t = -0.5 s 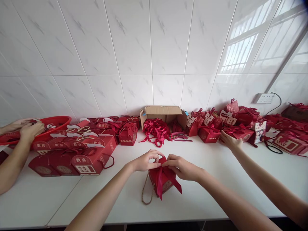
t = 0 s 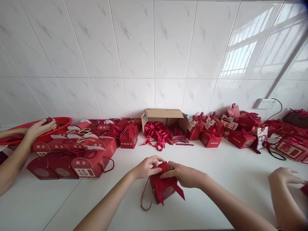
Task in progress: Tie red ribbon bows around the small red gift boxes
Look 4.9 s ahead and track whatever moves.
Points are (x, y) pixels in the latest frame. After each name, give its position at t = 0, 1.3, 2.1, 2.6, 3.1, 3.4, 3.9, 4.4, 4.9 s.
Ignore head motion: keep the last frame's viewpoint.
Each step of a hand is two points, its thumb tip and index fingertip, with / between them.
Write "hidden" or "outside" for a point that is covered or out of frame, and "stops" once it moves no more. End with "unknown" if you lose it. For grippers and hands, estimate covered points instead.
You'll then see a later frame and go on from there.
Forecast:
red gift box with bow and twine handle: (163, 186) (163, 188) (163, 188) (163, 188) (164, 189) (166, 190) (167, 194) (168, 194) (181, 185)
left hand: (162, 171)/(154, 172) (166, 176)/(163, 175) (167, 181)/(163, 176) (167, 177)/(159, 177) (167, 178)/(160, 178) (168, 177)/(164, 174) (165, 162)/(167, 172) (165, 161)/(161, 171) (145, 188)/(143, 175)
right hand: (175, 178)/(160, 179) (171, 169)/(173, 169) (171, 170)/(174, 169) (173, 169)/(175, 168) (174, 170)/(178, 169) (174, 168)/(174, 166) (165, 179)/(165, 181) (166, 180)/(168, 182) (184, 175)/(184, 178)

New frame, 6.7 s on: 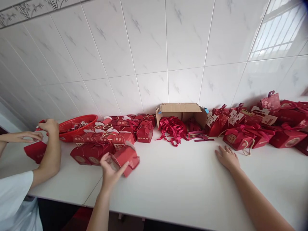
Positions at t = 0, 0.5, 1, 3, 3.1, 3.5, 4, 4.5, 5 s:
red satin ribbon: hidden hidden hidden hidden outside (226, 211) (217, 212) (214, 208) (196, 187)
right hand: (217, 149)/(220, 146) (207, 150)/(204, 145) (181, 144)/(179, 139) unknown

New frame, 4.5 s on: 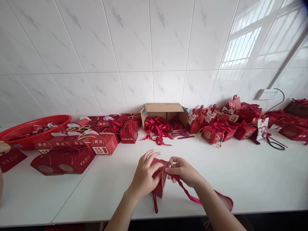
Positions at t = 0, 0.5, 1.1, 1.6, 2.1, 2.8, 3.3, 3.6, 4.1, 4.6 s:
red gift box with red cord handle: (158, 177) (157, 179) (156, 177) (156, 178) (155, 181) (160, 187) (161, 182) stops
red satin ribbon: (193, 198) (178, 181) (174, 165) (168, 178) (166, 180) (173, 179) (161, 169) stops
left hand: (160, 169)/(163, 169) (154, 159)/(157, 160) (148, 165)/(141, 158) (152, 165)/(147, 162) (152, 164)/(148, 165) (149, 168)/(149, 176) (122, 178)/(120, 183) (149, 189)/(151, 202) (143, 171)/(147, 170) (142, 172)/(141, 174)
right hand: (165, 170)/(172, 167) (166, 161)/(171, 164) (195, 146)/(190, 152) (156, 159)/(160, 167) unknown

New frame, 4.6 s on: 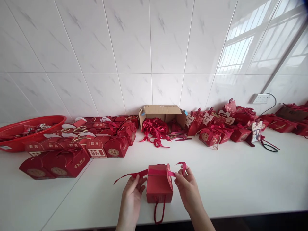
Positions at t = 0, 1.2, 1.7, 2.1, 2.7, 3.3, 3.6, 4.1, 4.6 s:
red satin ribbon: (158, 172) (159, 170) (160, 171) (159, 173) (159, 173) (160, 172) (171, 160) (159, 145) (160, 150)
left hand: (140, 175)/(139, 177) (128, 166)/(123, 170) (133, 151)/(130, 148) (143, 140)/(141, 138) (146, 138)/(143, 137) (158, 138)/(155, 139) (163, 142)/(155, 139) (154, 138)/(154, 138) (147, 150)/(145, 142)
right hand: (178, 171)/(180, 169) (195, 164)/(194, 161) (191, 143)/(188, 141) (177, 136)/(176, 144) (178, 134)/(177, 143) (167, 135)/(166, 134) (164, 144)/(158, 141) (167, 146)/(158, 147) (184, 149)/(179, 151)

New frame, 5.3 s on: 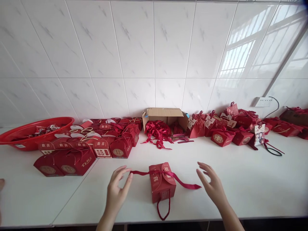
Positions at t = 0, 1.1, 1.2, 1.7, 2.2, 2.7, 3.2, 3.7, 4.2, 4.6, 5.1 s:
red satin ribbon: (164, 173) (161, 174) (161, 174) (163, 176) (165, 173) (168, 168) (165, 171) (163, 172) (163, 170) (162, 171) (160, 168)
left hand: (132, 175)/(132, 171) (159, 177)/(158, 178) (159, 178)/(154, 180) (157, 178)/(142, 180) (162, 177)/(156, 164) (161, 166)/(160, 161) (153, 170)/(150, 169) (151, 174)/(148, 175) (152, 167)/(148, 171) (152, 166)/(149, 171) (164, 171)/(163, 173)
right hand: (198, 170)/(195, 166) (169, 170)/(176, 178) (170, 170)/(178, 178) (175, 171)/(183, 177) (185, 165)/(185, 173) (174, 171)/(171, 169) (168, 171)/(166, 175) (167, 170)/(165, 177) (166, 171)/(164, 178) (166, 170)/(166, 177) (163, 171)/(160, 174)

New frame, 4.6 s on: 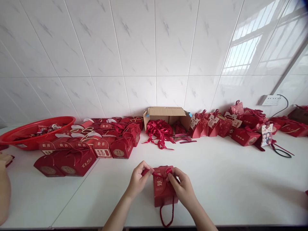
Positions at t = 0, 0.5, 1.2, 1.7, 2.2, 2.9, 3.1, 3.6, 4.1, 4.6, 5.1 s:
red gift box with red cord handle: (165, 186) (166, 188) (167, 189) (165, 188) (165, 190) (164, 196) (163, 196) (163, 197) (162, 194) (163, 197) (164, 196)
red satin ribbon: (164, 173) (162, 171) (165, 168) (164, 171) (164, 174) (165, 183) (164, 185) (164, 187) stops
left hand: (153, 168)/(150, 173) (166, 174)/(165, 176) (165, 172)/(163, 173) (161, 174)/(161, 176) (161, 171)/(161, 172) (161, 178)/(164, 180) (161, 179)/(164, 181) (160, 180)/(162, 181) (158, 177)/(160, 180) (162, 183)/(159, 184) (163, 179)/(159, 180)
right hand: (168, 172)/(168, 180) (165, 174)/(161, 176) (167, 170)/(168, 178) (168, 175)/(164, 172) (166, 173)/(166, 184) (175, 181)/(170, 176) (170, 184)/(168, 179) (173, 181)/(158, 183) (168, 188)/(158, 191) (169, 186)/(159, 190) (170, 184)/(163, 190)

